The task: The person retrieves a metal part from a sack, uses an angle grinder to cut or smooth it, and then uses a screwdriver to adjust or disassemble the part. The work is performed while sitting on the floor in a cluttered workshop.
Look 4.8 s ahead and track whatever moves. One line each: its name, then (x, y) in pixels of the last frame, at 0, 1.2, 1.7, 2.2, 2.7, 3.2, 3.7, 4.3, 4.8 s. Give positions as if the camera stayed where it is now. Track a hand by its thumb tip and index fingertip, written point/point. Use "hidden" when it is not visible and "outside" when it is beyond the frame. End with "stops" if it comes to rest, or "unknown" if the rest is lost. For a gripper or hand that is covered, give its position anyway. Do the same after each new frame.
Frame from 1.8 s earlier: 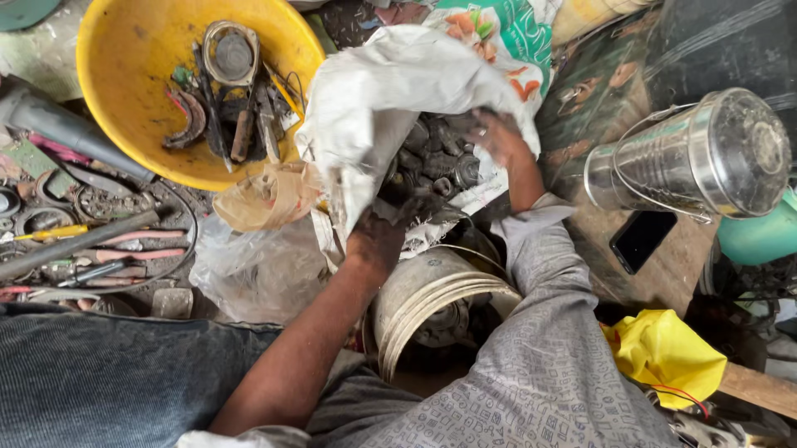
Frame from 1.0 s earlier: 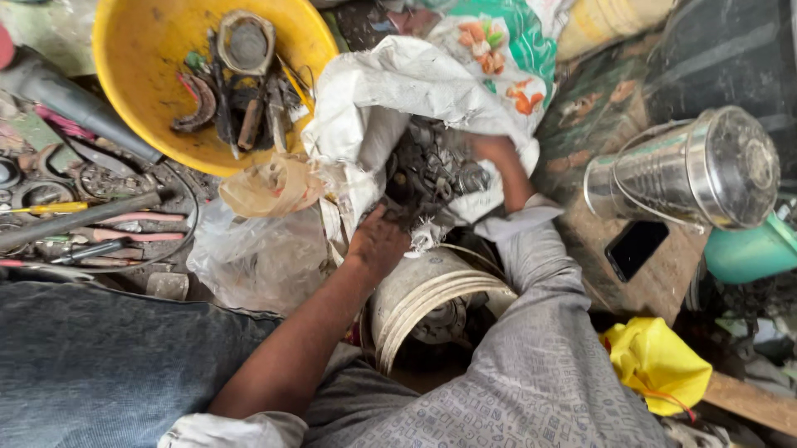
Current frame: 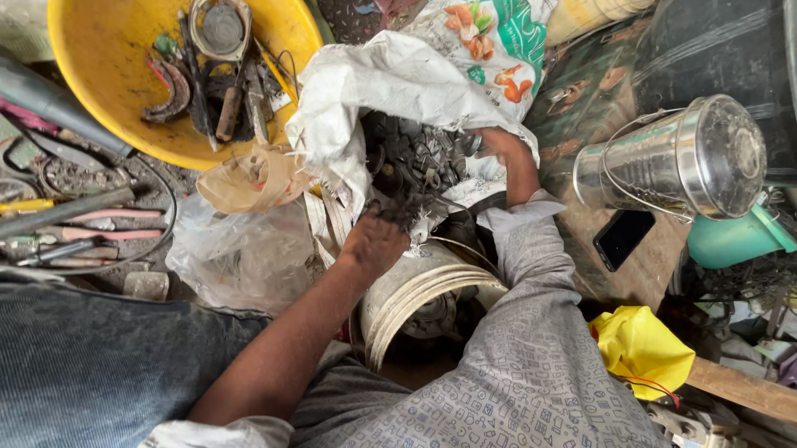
white woven sack: (398, 118) (401, 111) (397, 106) (400, 104) (404, 104) (405, 102) (407, 104) (420, 104) (398, 94)
left hand: (374, 252)/(392, 238) (386, 230)/(426, 220) (360, 245)/(403, 233) (373, 234)/(396, 227) (387, 198)/(398, 197) (379, 231)/(401, 219) (392, 244)/(398, 221) (361, 145)/(368, 144) (394, 116)/(415, 77)
right hand: (468, 129)/(467, 126) (463, 142)/(470, 140) (465, 182)/(445, 170) (462, 173)/(460, 156) (470, 147)/(475, 143) (451, 168)/(458, 152) (479, 141)/(489, 123) (492, 132)/(500, 103) (458, 140)/(460, 122)

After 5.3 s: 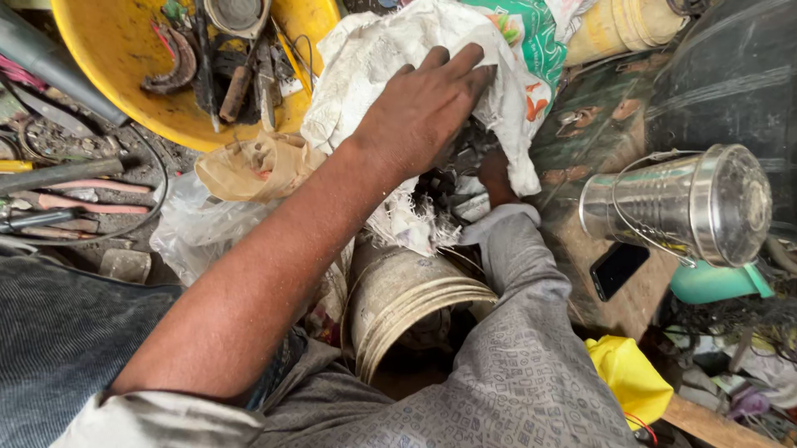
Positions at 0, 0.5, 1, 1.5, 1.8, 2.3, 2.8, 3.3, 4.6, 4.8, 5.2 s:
white woven sack: (423, 93) (426, 98) (424, 101) (427, 102) (422, 100) (422, 107) (432, 121) (407, 172) stops
left hand: (447, 114)/(480, 65) (461, 96)/(490, 56) (445, 100)/(472, 63) (451, 107)/(470, 71) (447, 98)/(465, 62) (451, 121)/(470, 79) (420, 192)/(460, 125) unknown
right hand: (468, 152)/(474, 136) (473, 150)/(480, 133) (496, 134)/(507, 119) (480, 147)/(487, 132) (483, 145)/(492, 129) (475, 141)/(484, 125) (469, 164)/(480, 146) outside unknown

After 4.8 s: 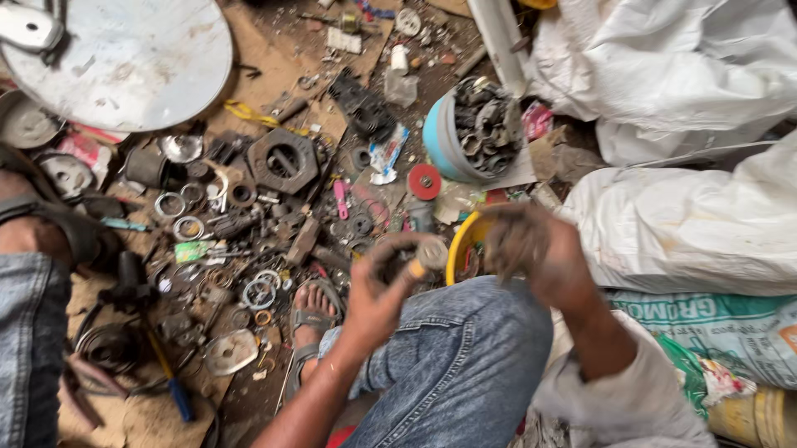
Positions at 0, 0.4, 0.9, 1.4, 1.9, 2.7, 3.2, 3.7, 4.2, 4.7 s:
small dark metal assembly: (511, 245) (380, 195) (313, 200) (315, 218) (282, 143) stops
small round metal cap: (431, 254) (267, 270) hidden hidden hidden hidden hidden hidden hidden hidden
angle grinder with red disc: (421, 209) (421, 209) (421, 209) (421, 209) (421, 209) (419, 207) (412, 158) (399, 152) (387, 174) (351, 164)
left hand: (421, 269)/(422, 243) (280, 268)/(268, 259) (321, 229)/(296, 209) (308, 220)/(302, 207) (292, 163)/(275, 149) (317, 221)/(308, 201) (403, 264)/(381, 217) (363, 255)/(359, 214) (267, 161)/(259, 143) (268, 166)/(274, 142)
right hand: (520, 248)/(486, 211) (383, 212)/(369, 185) (327, 200)/(315, 191) (336, 227)/(335, 215) (366, 182)/(362, 165) (405, 224)/(420, 220) (403, 184)/(390, 163) (384, 181)/(391, 149) (371, 202)/(385, 165) (349, 197)/(361, 149)

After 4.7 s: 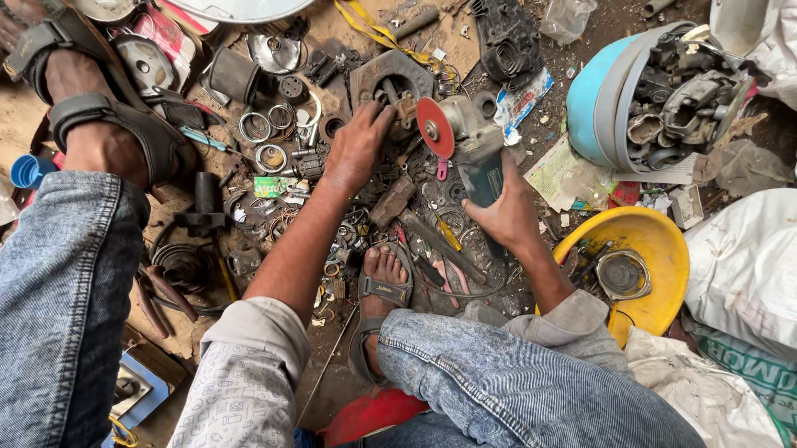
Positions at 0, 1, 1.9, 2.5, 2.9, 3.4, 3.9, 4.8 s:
small dark metal assembly: (402, 115) (400, 120) (409, 115) (411, 117) (410, 116) (412, 114) (399, 98) (399, 98)
angle grinder with red disc: (478, 159) (470, 154) (479, 143) (479, 145) (479, 144) (492, 147) (539, 166) (567, 176)
left hand: (377, 134)/(392, 106) (387, 133)/(396, 108) (387, 134)/(397, 111) (386, 138)/(400, 108) (385, 138)/(399, 109) (374, 130)/(392, 103) (464, 270)/(481, 252) (450, 237)/(459, 205)
right hand: (464, 201)/(498, 145) (462, 198)/(498, 142) (467, 189)/(503, 131) (464, 188)/(505, 133) (466, 189)/(502, 131) (470, 190)/(502, 144) (519, 205)/(518, 173) (530, 191)/(544, 171)

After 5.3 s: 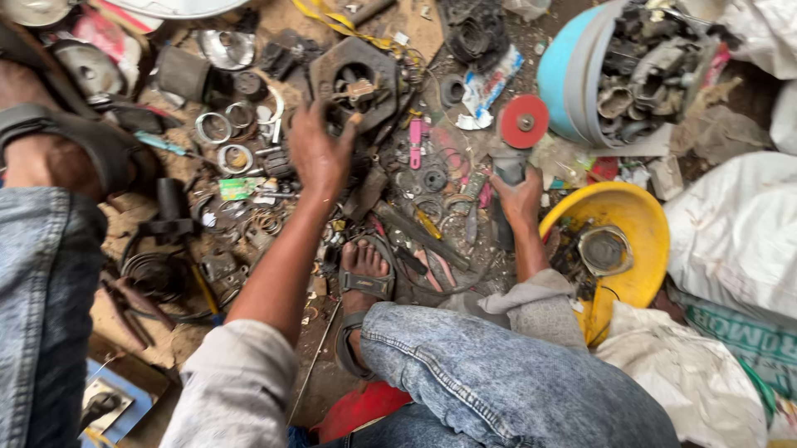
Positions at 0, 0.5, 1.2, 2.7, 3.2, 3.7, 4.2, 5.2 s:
small dark metal assembly: (359, 92) (352, 90) (331, 113) (316, 125) (324, 127) (320, 122) (323, 120) (308, 111)
angle grinder with red disc: (511, 164) (505, 166) (485, 180) stops
heavy short-handled hammer: (396, 219) (396, 219) (396, 219) (356, 129) (341, 155) (314, 139) (328, 138) (375, 121)
left hand: (354, 123)/(326, 104) (361, 118)/(339, 104) (329, 125)/(318, 107) (310, 126)/(308, 108) (317, 122)/(310, 113) (314, 122)/(309, 102) (318, 121)/(313, 101) (309, 124)/(303, 107)
right hand: (490, 173)/(514, 166) (488, 179)/(518, 163) (407, 241)/(418, 214) (405, 167)/(408, 136) (396, 181)/(397, 144) (401, 165)/(399, 123) (387, 158)/(385, 126) (425, 165)/(425, 149)

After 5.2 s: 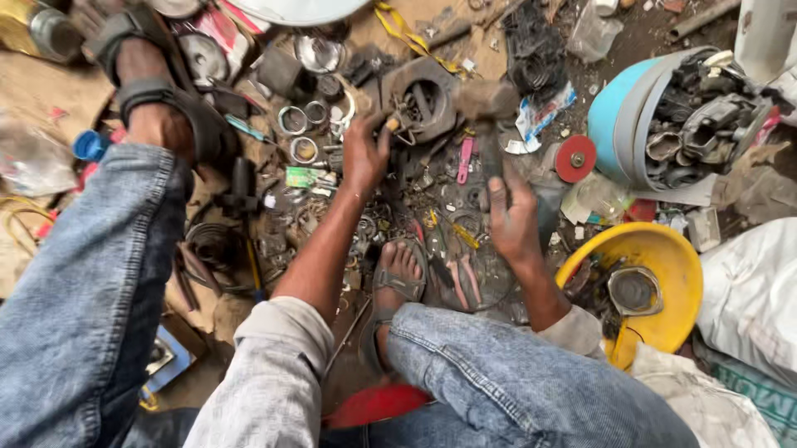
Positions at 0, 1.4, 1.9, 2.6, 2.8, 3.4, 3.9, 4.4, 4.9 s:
small dark metal assembly: (398, 126) (403, 141) (398, 136) (401, 130) (414, 126) stops
heavy short-handled hammer: (488, 134) (435, 148) (427, 139) (462, 134) (470, 128) (463, 136) (493, 105) (518, 91) (533, 82)
left hand: (389, 139)/(386, 123) (396, 146)/(394, 124) (389, 154)/(400, 135) (407, 144)/(400, 133) (394, 150)/(390, 129) (311, 190)/(299, 167) stops
right hand: (493, 187)/(492, 174) (450, 184)/(454, 147) (444, 178)/(448, 140) (476, 180)/(486, 140) (475, 176)/(487, 140) (461, 182)/(462, 156) (475, 161)/(480, 129) (488, 151)/(482, 152) (508, 150)/(494, 149)

